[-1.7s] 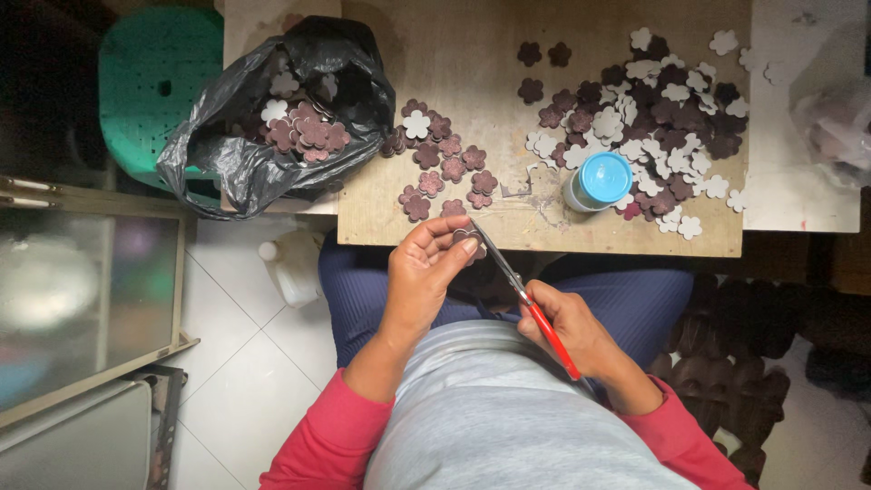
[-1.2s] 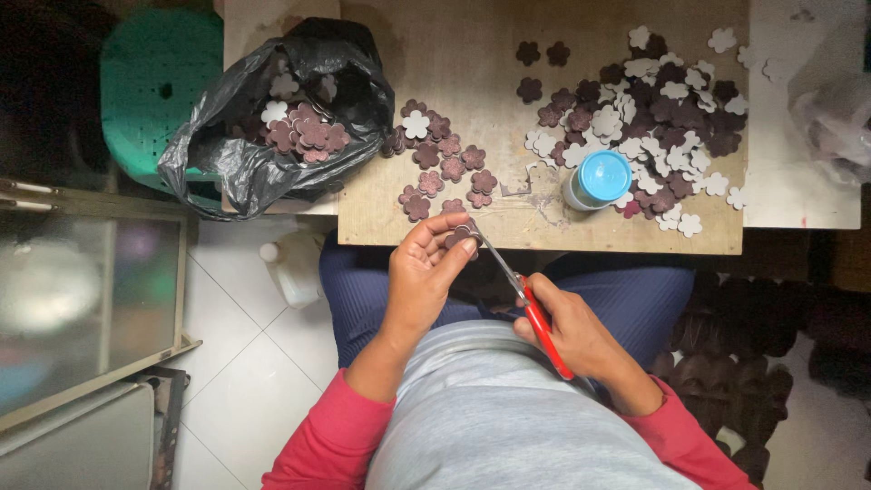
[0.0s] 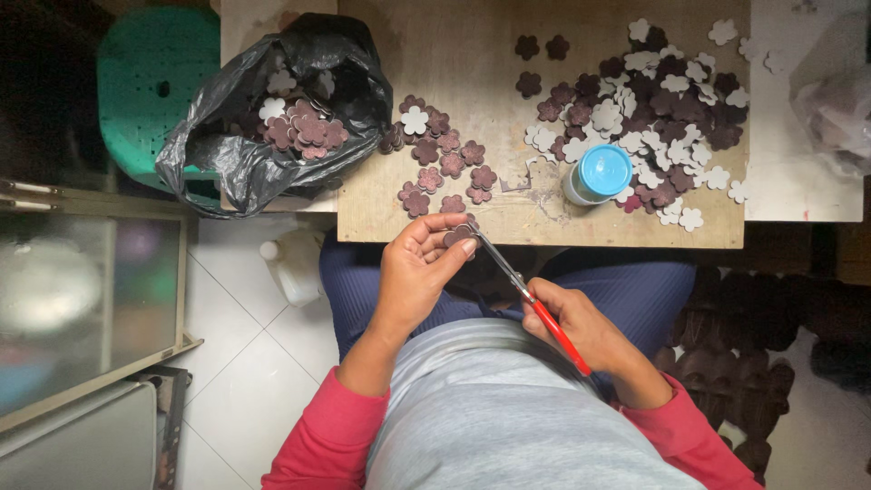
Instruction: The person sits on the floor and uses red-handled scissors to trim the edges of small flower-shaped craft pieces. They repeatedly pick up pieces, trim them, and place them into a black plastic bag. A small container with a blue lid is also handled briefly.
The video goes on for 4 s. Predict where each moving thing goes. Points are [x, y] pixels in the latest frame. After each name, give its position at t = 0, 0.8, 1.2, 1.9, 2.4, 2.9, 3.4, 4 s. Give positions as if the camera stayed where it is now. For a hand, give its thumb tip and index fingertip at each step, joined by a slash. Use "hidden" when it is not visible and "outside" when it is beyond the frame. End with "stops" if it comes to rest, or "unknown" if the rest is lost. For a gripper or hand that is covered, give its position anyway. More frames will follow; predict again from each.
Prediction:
red-handled scissors: [527, 294] [529, 292] [523, 287] [519, 288] [528, 274] [514, 283] [540, 224] [536, 190]
brown flower-shaped piece: [460, 238] [454, 244] [456, 231] [455, 229] [446, 228] [452, 223] [439, 224] [299, 135]
left hand: [470, 245]/[464, 218] [461, 252]/[457, 216] [452, 234]/[449, 212] [455, 232]/[451, 210] [446, 223]/[437, 208] [441, 218]/[437, 201] [401, 217]/[424, 205] [278, 133]/[260, 114]
right hand: [518, 320]/[537, 318] [527, 321]/[540, 317] [522, 312]/[528, 315] [511, 310]/[530, 309] [521, 288]/[526, 299] [512, 299]/[510, 304] [523, 247]/[558, 238] [513, 229]/[552, 213]

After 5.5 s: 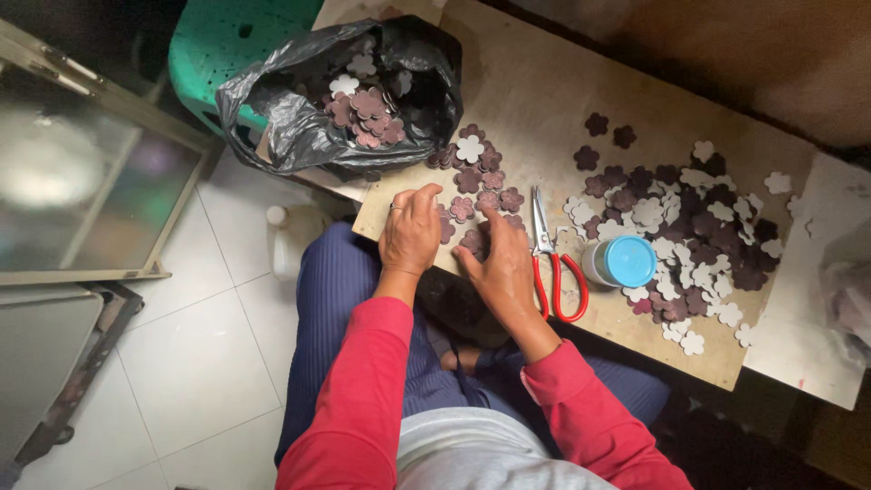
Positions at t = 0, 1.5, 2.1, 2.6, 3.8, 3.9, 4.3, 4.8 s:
brown flower-shaped piece: [474, 242] [473, 293] [454, 274] [467, 264] [441, 327] [439, 332] [429, 344] [427, 339]
left hand: [439, 199]/[440, 178] [392, 217]/[392, 190] [400, 214]/[397, 184] [399, 216]/[399, 188] [420, 338]/[426, 323] [417, 338]/[423, 327] [415, 364]/[414, 340] [416, 360]/[420, 338]
right hand: [457, 251]/[483, 205] [470, 305]/[463, 288] [430, 293]/[456, 256] [450, 284]/[467, 249] [437, 350]/[463, 310] [436, 350]/[457, 313] [429, 369]/[450, 326] [427, 375]/[463, 340]

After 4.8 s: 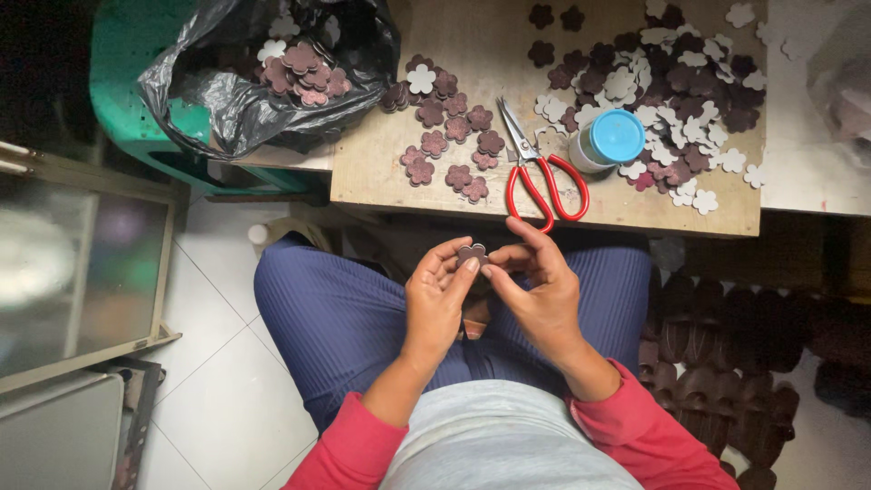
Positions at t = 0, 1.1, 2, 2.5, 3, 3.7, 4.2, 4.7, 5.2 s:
red-handled scissors: [532, 159] [532, 159] [531, 160] [530, 206] [498, 314] [510, 314] [523, 312] [554, 282] [550, 240]
brown flower-shaped piece: [471, 256] [489, 268] [459, 256] [452, 258] [469, 279] [475, 277] [482, 267] [501, 229] [496, 191]
left hand: [472, 262]/[467, 243] [476, 267]/[481, 255] [453, 262]/[444, 235] [450, 259]/[438, 250] [464, 277]/[464, 259] [473, 275]/[474, 256] [483, 271]/[477, 243] [506, 229]/[496, 185] [497, 190]/[494, 168]
right hand: [488, 271]/[513, 221] [501, 260]/[508, 222] [535, 202]/[558, 190] [528, 245]/[542, 230] [504, 351]/[486, 325] [502, 355]/[507, 339] [526, 351]/[526, 339] [548, 316]/[565, 314] [548, 263]/[535, 264]

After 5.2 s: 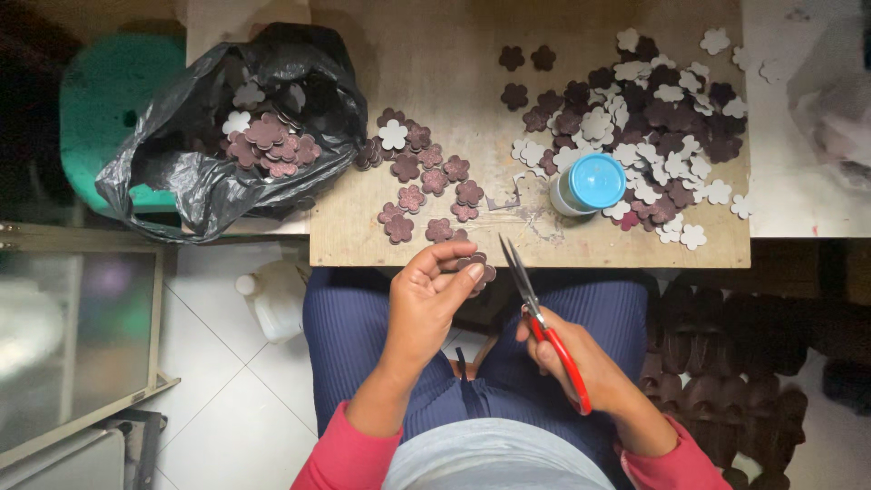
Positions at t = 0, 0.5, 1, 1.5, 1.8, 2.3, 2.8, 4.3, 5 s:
red-handled scissors: [536, 316] [515, 325] [510, 334] [516, 340] stops
brown flower-shaped piece: [476, 269] [476, 271] [477, 289] [483, 297] [488, 304] [483, 305] [485, 306] [479, 305] [466, 298]
left hand: [477, 270]/[473, 244] [472, 271]/[463, 249] [475, 289]/[465, 272] [478, 298]/[473, 278] [483, 303]/[475, 285] [486, 306]/[473, 293] [487, 306]/[473, 294] [479, 306]/[474, 286] [462, 297]/[451, 279]
right hand: [535, 345]/[523, 336] [513, 354]/[499, 344] [507, 372]/[499, 355] [519, 384]/[505, 364] [514, 385]/[501, 354] [510, 383]/[512, 369] [510, 385]/[515, 373] [517, 380]/[531, 374] [516, 379]/[517, 371]

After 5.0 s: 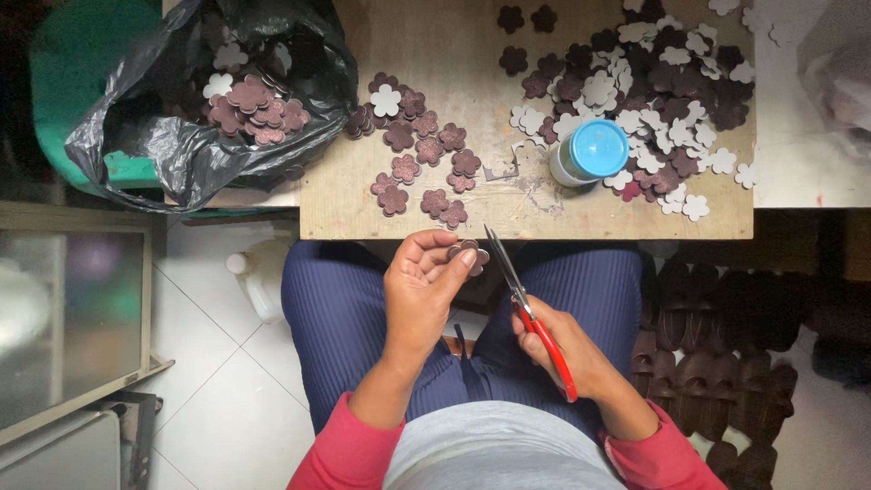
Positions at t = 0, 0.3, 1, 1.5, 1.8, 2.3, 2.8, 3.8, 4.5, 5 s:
red-handled scissors: [524, 304] [515, 305] [514, 304] [519, 298] [511, 303] [518, 274] [529, 178] [513, 168] [475, 289] [480, 302]
brown flower-shaped piece: [470, 257] [470, 255] [472, 256] [461, 252] [458, 249] [449, 241] hidden hidden hidden hidden
brown flower-shaped piece: [435, 203] [435, 203] [435, 203] [435, 203] [435, 203] [435, 203] [435, 203] [434, 198] [428, 247] [437, 260]
left hand: [465, 255]/[453, 238] [471, 260]/[452, 229] [474, 260]/[457, 236] [462, 254]/[446, 232] [459, 251]/[441, 228] [438, 243]/[429, 226] [414, 216]/[401, 198] [434, 210]/[421, 184] [422, 250]/[416, 225] [431, 266]/[428, 239]
right hand: [521, 338]/[521, 333] [513, 340]/[506, 331] [511, 339]/[513, 336] [515, 319]/[518, 333] [511, 328]/[507, 335] [503, 299]/[524, 295] [518, 200]/[558, 191] [503, 200]/[538, 175] [479, 326]/[458, 303] [478, 346]/[479, 330]

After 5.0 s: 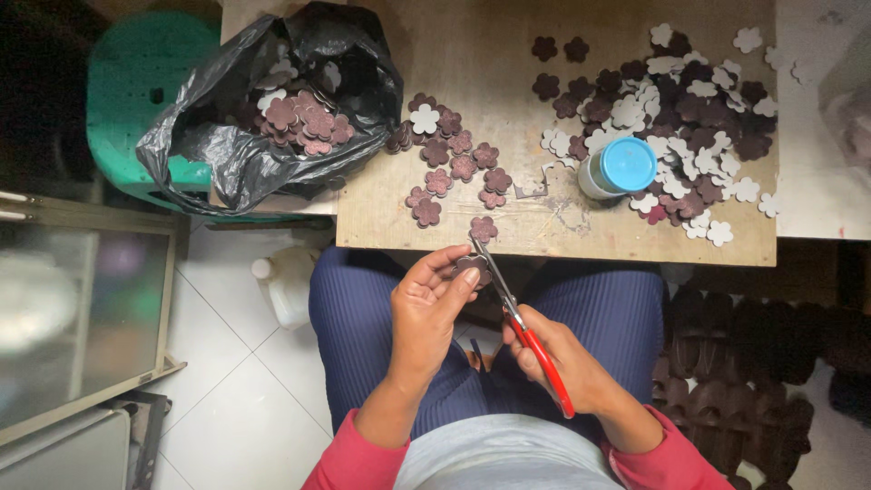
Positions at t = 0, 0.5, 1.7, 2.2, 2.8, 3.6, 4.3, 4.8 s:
brown flower-shaped piece: [472, 271] [476, 271] [462, 272] [451, 267] [452, 263] [478, 271] [472, 272] [453, 262]
left hand: [470, 275]/[467, 250] [474, 276]/[470, 250] [464, 279]/[454, 240] [452, 270]/[447, 240] [454, 266]/[448, 244] [480, 277]/[472, 251] [473, 277]/[460, 246] [457, 267]/[443, 236]
right hand: [514, 355]/[511, 341] [520, 357]/[514, 344] [525, 364]/[544, 356] [535, 360]/[514, 347] [522, 356]/[530, 355] [516, 350]/[515, 334] [518, 351]/[540, 343] [531, 347]/[518, 334]

